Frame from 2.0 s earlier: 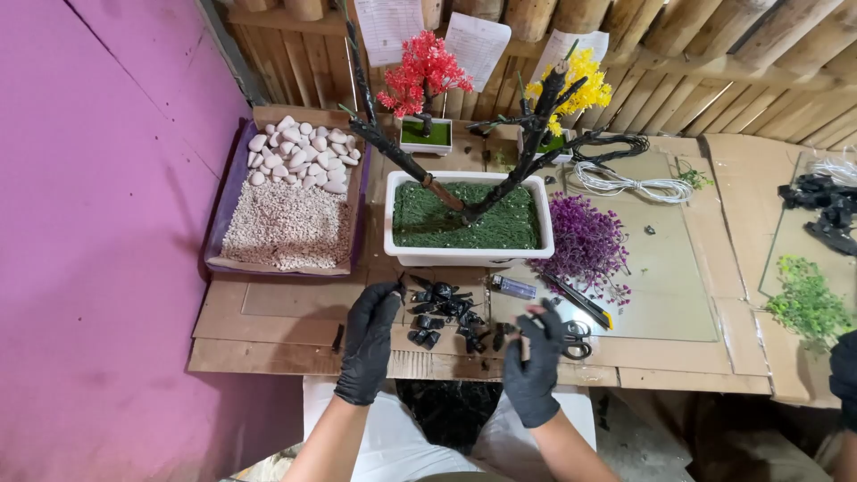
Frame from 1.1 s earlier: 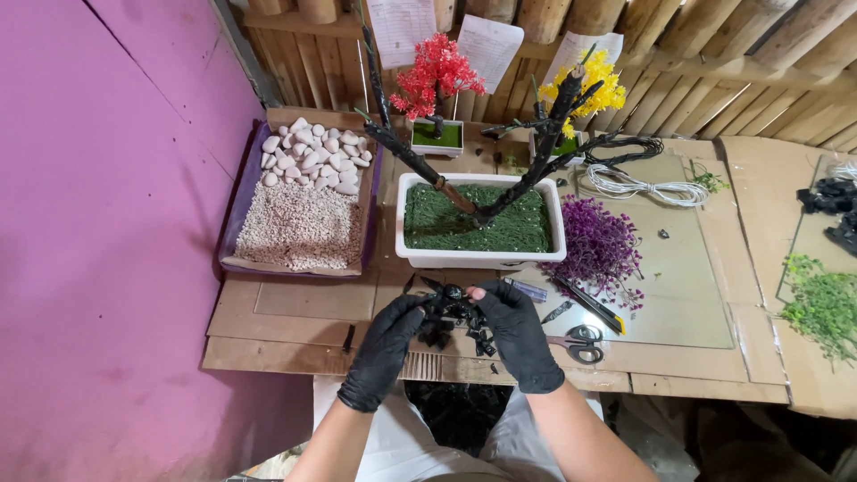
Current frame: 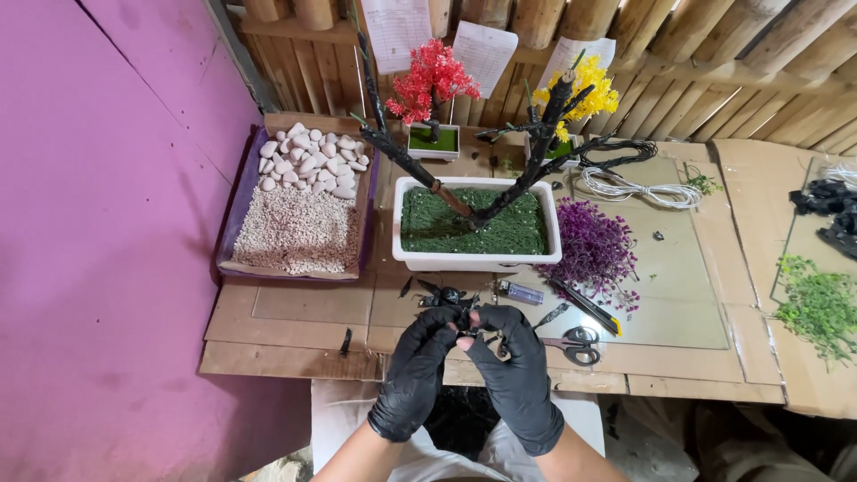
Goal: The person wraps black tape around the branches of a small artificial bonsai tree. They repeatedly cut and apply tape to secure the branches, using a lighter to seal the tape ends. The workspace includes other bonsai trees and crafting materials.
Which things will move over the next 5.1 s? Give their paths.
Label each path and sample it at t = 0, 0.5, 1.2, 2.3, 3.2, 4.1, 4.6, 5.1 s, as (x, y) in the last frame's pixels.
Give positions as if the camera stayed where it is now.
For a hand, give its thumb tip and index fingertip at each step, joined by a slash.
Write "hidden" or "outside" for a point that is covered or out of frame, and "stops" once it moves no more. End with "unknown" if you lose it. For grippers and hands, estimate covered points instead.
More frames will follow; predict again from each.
black tape strip: (463, 324) (466, 330) (494, 314) (502, 280) (528, 287) (508, 304) (501, 309) (577, 193)
left hand: (450, 328)/(461, 320) (456, 336)/(470, 333) (429, 317)/(435, 317) (449, 286)/(454, 249) (493, 315)/(497, 306) (490, 310)/(489, 315) (495, 305)/(490, 309) (558, 177)/(567, 156)
right hand: (465, 338)/(475, 317) (470, 339)/(474, 330) (511, 319)/(497, 306) (531, 272)/(523, 275) (564, 263)/(576, 256) (525, 313)/(501, 259) (503, 321)/(499, 314) (589, 207)/(593, 197)

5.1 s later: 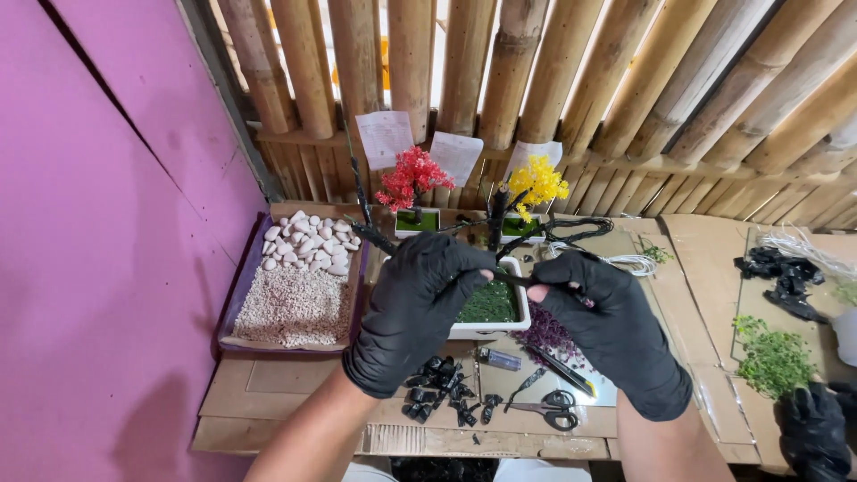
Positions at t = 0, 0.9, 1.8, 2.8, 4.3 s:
black tape strip: (512, 278) (502, 235) (511, 229) (524, 215) (492, 189)
left hand: (490, 269)/(494, 255) (481, 213)/(478, 207) (489, 211)/(492, 205) (494, 208)/(501, 199) (495, 206)/(497, 192)
right hand: (527, 287)/(529, 279) (522, 245)/(522, 238) (534, 240)/(532, 234) (560, 202)/(558, 199) (483, 203)/(472, 189)

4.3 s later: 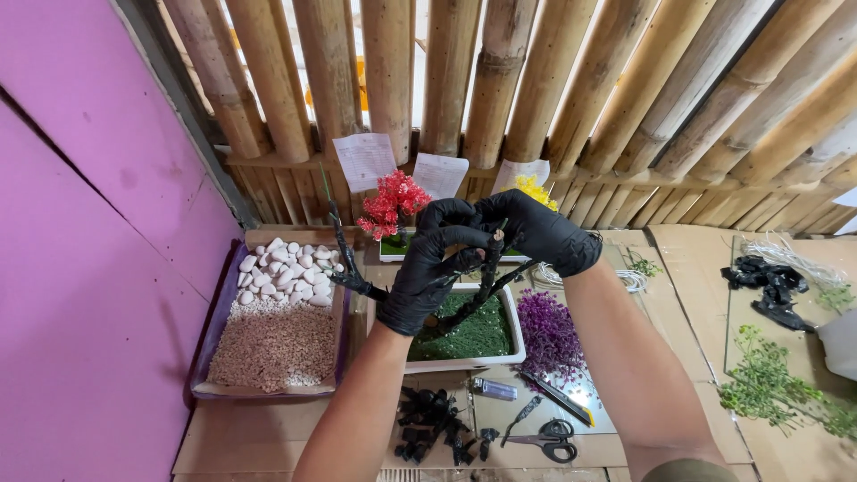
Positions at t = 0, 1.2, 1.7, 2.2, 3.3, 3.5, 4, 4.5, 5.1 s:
black tape strip: (482, 228) (483, 250) (473, 255) (473, 261) (504, 284) (505, 287) (504, 291) (487, 299) (491, 301)
left hand: (487, 249)/(488, 234) (484, 245)/(482, 237) (472, 257)/(472, 249) (474, 262)/(476, 253) (509, 291)/(504, 305) (512, 294)/(506, 303) (517, 303)/(508, 313) (479, 296)/(473, 272) (483, 306)/(477, 286)
right hand: (472, 241)/(461, 225) (484, 259)/(492, 245) (484, 258)/(488, 246) (485, 257)/(488, 242) (503, 263)/(504, 244) (497, 283)/(508, 253) (489, 284)/(496, 277) (507, 292)/(510, 283) (506, 292)/(512, 299)

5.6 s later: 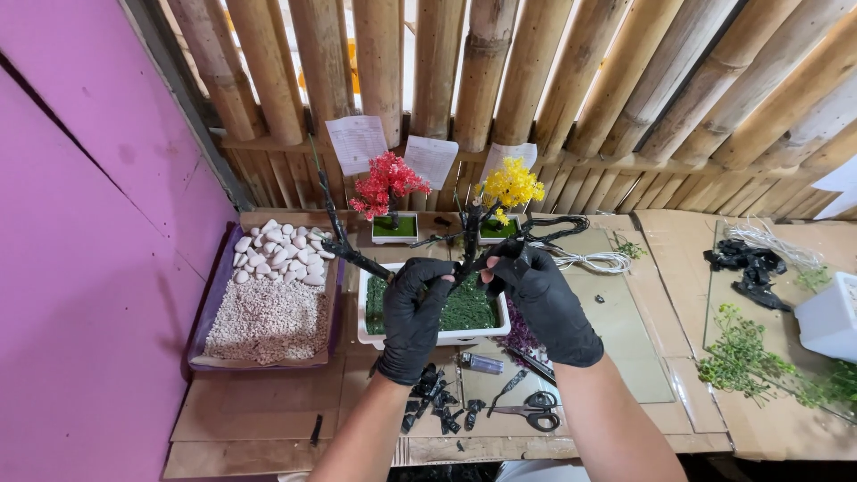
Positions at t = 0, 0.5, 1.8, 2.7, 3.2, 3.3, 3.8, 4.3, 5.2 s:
black tape strip: (470, 268) (483, 240) (491, 225) (476, 210) (471, 211) (470, 210) (469, 217) (464, 216) (450, 226)
left hand: (454, 270)/(452, 265) (459, 239)/(456, 238) (459, 215)/(465, 205) (463, 225)/(465, 209) (470, 218)/(467, 198) (469, 218)/(466, 205) (465, 217)/(462, 213) (467, 221)/(461, 218) (455, 236)/(462, 223)
right hand: (487, 259)/(501, 271) (508, 229)/(514, 219) (513, 215)/(520, 210) (475, 197)/(471, 182) (462, 206)/(457, 204) (462, 205)/(457, 202) (477, 234)/(492, 194) (463, 235)/(457, 208) (464, 234)/(461, 223)

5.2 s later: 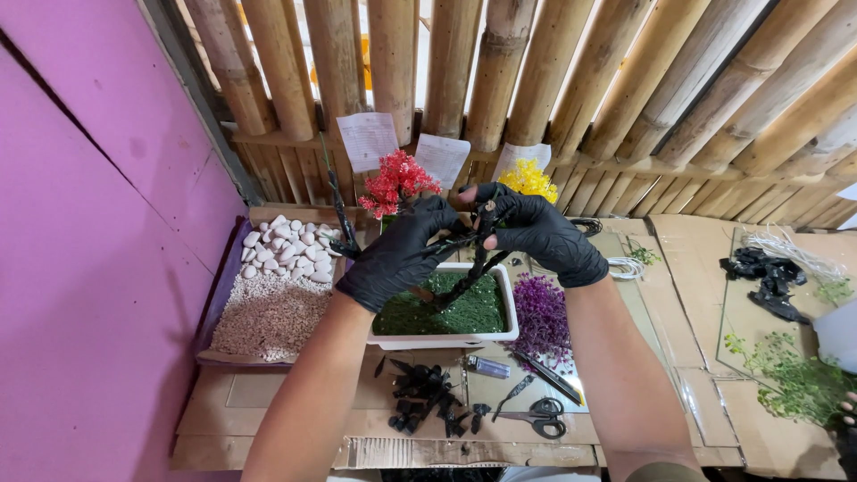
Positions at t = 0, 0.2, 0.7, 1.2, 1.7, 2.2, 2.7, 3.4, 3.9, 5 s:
black tape strip: (466, 233) (465, 235) (467, 240) (481, 263) (486, 264) (488, 260) (491, 258) (489, 248) (488, 243) (509, 240)
left hand: (471, 244)/(478, 230) (458, 230)/(458, 227) (453, 237)/(457, 231) (482, 275)/(479, 278) (499, 282)/(488, 274) (513, 283)/(506, 274) (512, 277)/(504, 264) (484, 233)/(479, 221) (490, 233)/(481, 215) (485, 244)/(482, 220)
right hand: (481, 243)/(478, 231) (481, 240)/(478, 228) (481, 241)/(479, 226) (480, 246)/(476, 227) (477, 244)/(478, 221) (479, 248)/(484, 224) (488, 260)/(494, 246) (490, 250)/(496, 250) (492, 255)/(501, 242) (526, 241)/(534, 238)

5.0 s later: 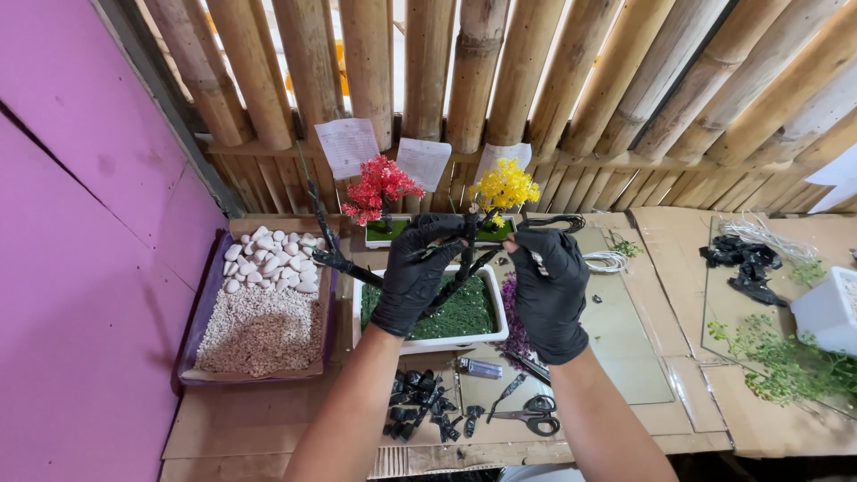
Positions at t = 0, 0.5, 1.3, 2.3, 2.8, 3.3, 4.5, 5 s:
black tape strip: (489, 241) (483, 220) (463, 220) (454, 215) (458, 220) (465, 226) (427, 228) (470, 229)
left hand: (466, 246)/(461, 222) (452, 239)/(459, 224) (454, 223)/(460, 215) (461, 226)/(441, 210) (451, 232)/(443, 219) (450, 235)/(444, 225) (413, 226)/(410, 225) (467, 230)/(469, 231)
right hand: (506, 241)/(513, 237) (492, 203)/(495, 200) (450, 213)/(448, 213) (436, 216)/(425, 198) (441, 216)/(425, 205) (481, 190)/(479, 177) (431, 234)/(439, 229) (499, 267)/(489, 264)

